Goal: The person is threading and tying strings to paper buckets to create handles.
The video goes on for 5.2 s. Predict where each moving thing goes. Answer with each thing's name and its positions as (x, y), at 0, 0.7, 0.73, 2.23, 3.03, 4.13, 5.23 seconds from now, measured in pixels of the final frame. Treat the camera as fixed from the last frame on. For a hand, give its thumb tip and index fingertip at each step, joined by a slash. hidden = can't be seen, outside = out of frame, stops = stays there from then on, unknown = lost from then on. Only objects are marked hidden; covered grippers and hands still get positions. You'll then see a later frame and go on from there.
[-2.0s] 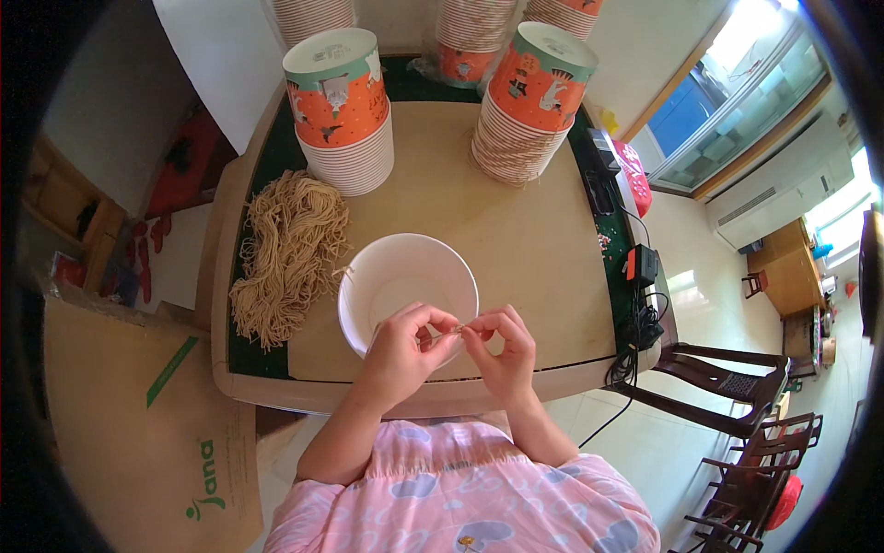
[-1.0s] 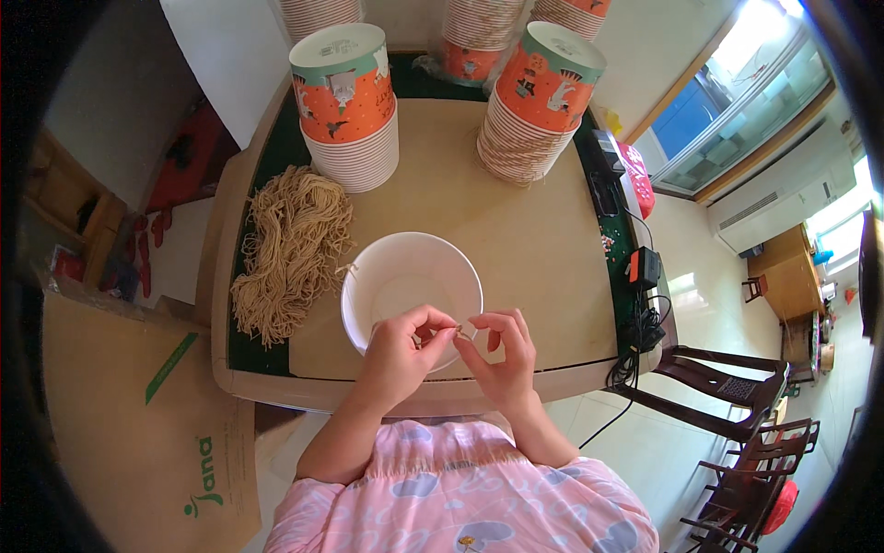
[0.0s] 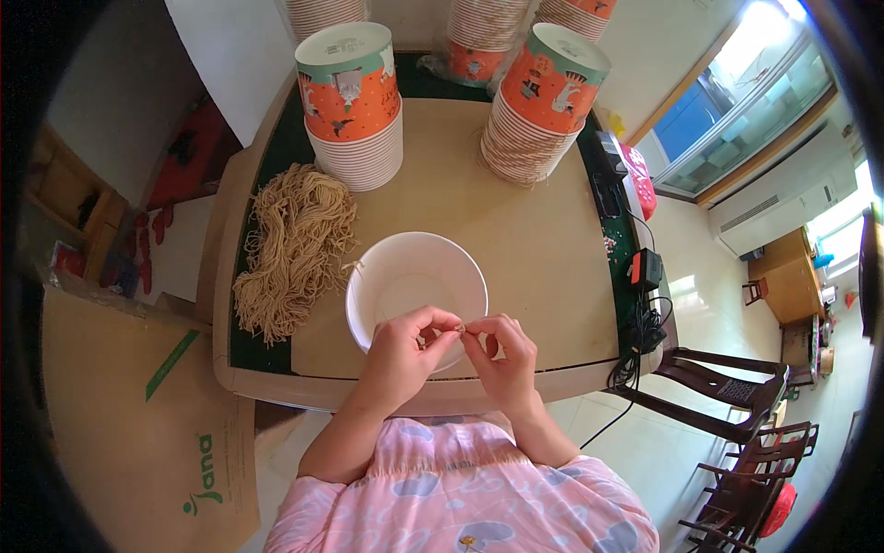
tan string: (463, 328) (456, 328) (456, 328) (463, 334) (457, 330) (483, 335) (512, 328)
left hand: (454, 332)/(456, 324) (448, 327)/(445, 325) (448, 327)/(445, 324) (448, 339)/(453, 321) (451, 322)/(446, 319) (475, 336)/(469, 336) (499, 330)/(496, 323)
right hand: (466, 336)/(471, 333) (463, 337)/(467, 330) (463, 337)/(467, 330) (470, 337)/(472, 334) (463, 340)/(467, 339) (484, 339)/(489, 333) (488, 325)/(494, 311)

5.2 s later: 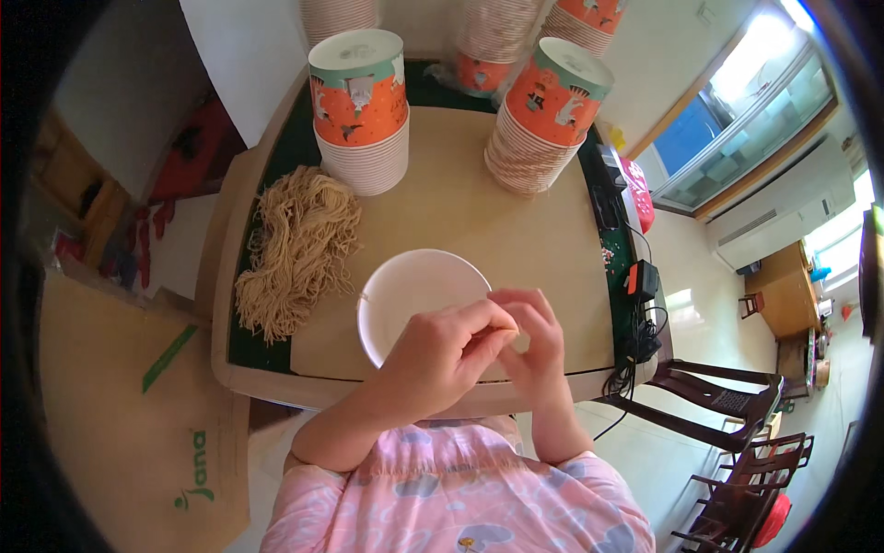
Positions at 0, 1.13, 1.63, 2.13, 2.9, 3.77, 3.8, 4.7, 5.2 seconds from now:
orange and green paper bucket: (421, 301) (556, 242) (569, 67) (559, 92) stops
orange and green paper bucket: (359, 87) (359, 87) (359, 87) (359, 87) (359, 87) (358, 83) (357, 77) (434, 264) (437, 264)
left hand: (502, 333)/(499, 326) (263, 417)/(258, 382) unknown
right hand: (490, 330)/(496, 316) (611, 196)/(611, 192) (589, 53)/(587, 40) (565, 97)/(553, 67) (439, 137)/(438, 134) (413, 117)/(413, 126) (414, 112)/(413, 121) (504, 297)/(492, 292) (514, 354)/(504, 348)

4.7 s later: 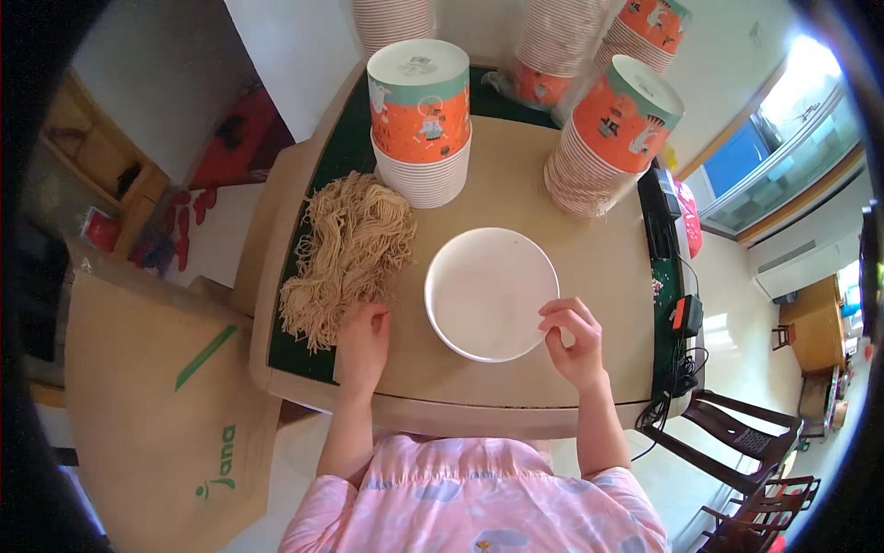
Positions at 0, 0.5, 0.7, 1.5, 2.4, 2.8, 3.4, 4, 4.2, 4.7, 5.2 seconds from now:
orange and green paper bucket: (492, 294) (494, 294) (494, 294) (494, 294) (480, 278) (488, 273) (489, 275) (494, 283) (494, 283) (494, 283) (489, 277)
tan string: hidden (389, 299) (422, 375) (472, 402) (501, 329) (503, 324) (505, 325) (511, 377) (510, 372) (501, 373) (519, 322)
left hand: (384, 316)/(383, 312) (402, 329)/(405, 326) (462, 435)/(461, 431) (463, 404)/(461, 399) (496, 333)/(500, 320) (502, 323)/(511, 306) (500, 327)/(507, 309) (510, 382)/(513, 371) (511, 368)/(500, 371) (511, 358)/(489, 368) (506, 298)/(513, 289)
right hand: (556, 328)/(545, 325) (559, 388)/(552, 384) (516, 412)/(508, 409) (486, 423)/(486, 423) (510, 338)/(509, 337) (507, 336)/(512, 331) (512, 336)/(520, 332) (512, 383)/(508, 380) (506, 379)/(511, 370) (500, 378)/(506, 372) (514, 321)/(517, 319)

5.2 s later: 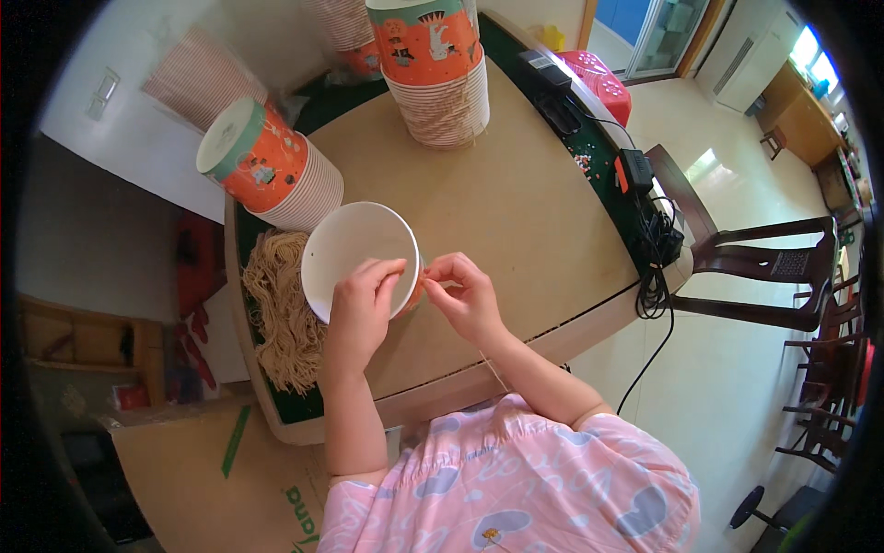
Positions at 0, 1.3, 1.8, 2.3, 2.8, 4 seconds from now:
orange and green paper bucket: (360, 261) (349, 273) (361, 267) (359, 274) (348, 279) (349, 295)
tan string: (425, 281) (444, 331) (437, 333) (427, 340) (420, 339) (411, 368)
left hand: (389, 269)/(395, 256) (411, 290)/(404, 278) (409, 266)/(413, 243) (432, 253)/(439, 275) (432, 266)/(435, 270) (432, 296)/(433, 296)
right hand: (427, 281)/(430, 277) (426, 288)/(410, 255) (437, 268)/(427, 253) (430, 271)/(425, 267) (438, 271)/(438, 268) (437, 286)/(455, 263)

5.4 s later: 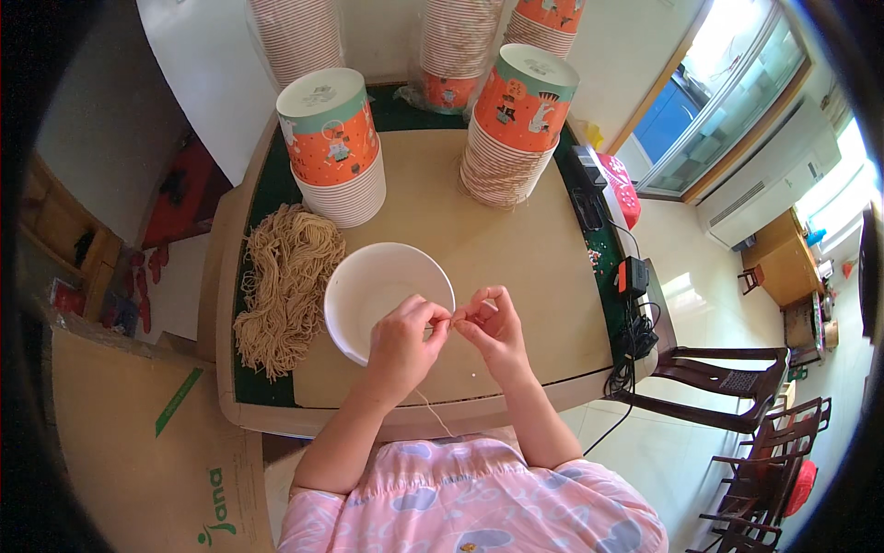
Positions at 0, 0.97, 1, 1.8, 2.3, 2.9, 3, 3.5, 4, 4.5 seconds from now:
tan string: (423, 397) (410, 395) (410, 395) (412, 397) (404, 395) (404, 396) (404, 396) (423, 377) (425, 382) (430, 363)
left hand: (443, 326)/(442, 321) (417, 322)/(417, 318) (418, 322)/(417, 318) (429, 329)/(426, 321) (418, 328)/(419, 313) (419, 321)/(415, 322) (418, 319)/(414, 322) (418, 317)/(414, 315) (436, 333)/(429, 330) (424, 322)/(424, 329)
right hand: (459, 321)/(475, 301) (441, 330)/(439, 321) (440, 330)/(439, 322) (438, 331)/(439, 325) (433, 331)/(436, 324) (430, 330)/(436, 327) (430, 329)/(436, 326) (434, 330)/(435, 322) (444, 326)/(444, 322) (448, 330)/(451, 326)

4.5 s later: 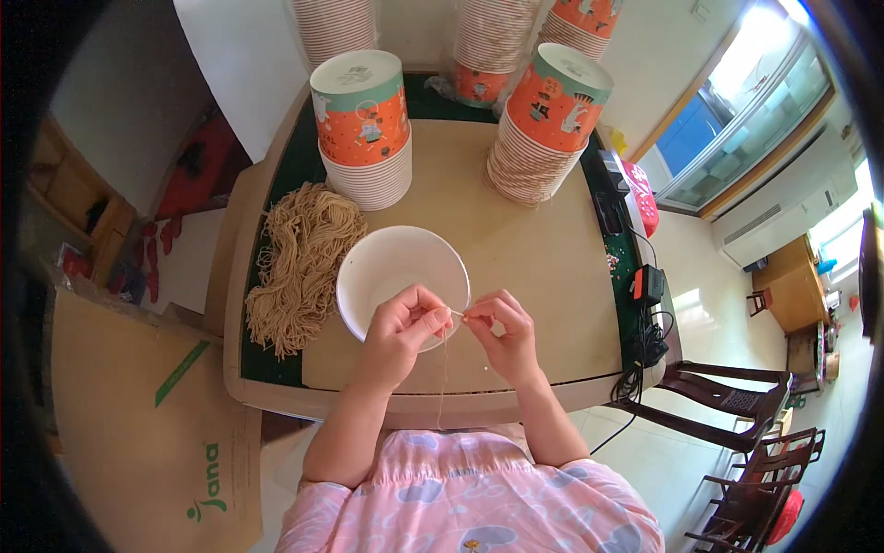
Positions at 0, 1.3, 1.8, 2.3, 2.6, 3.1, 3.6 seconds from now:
orange and green paper bucket: (402, 285) (433, 266) (434, 265) (424, 246) (423, 240) (425, 247) (425, 247)
tan string: (446, 353) (364, 292) (362, 294) (409, 297) (404, 309) (419, 315) (421, 320)
left hand: (445, 310)/(444, 318) (340, 309)/(348, 304) (334, 317)/(345, 309) (390, 322)/(406, 306) (396, 322)/(409, 280) (421, 355)/(434, 346) (443, 357)/(448, 353)
right hand: (466, 321)/(470, 317) (539, 360)/(531, 326) (590, 280)/(595, 265) (483, 280)/(476, 272) (465, 310)/(461, 291) (506, 318)/(495, 303) (449, 372)/(455, 318)

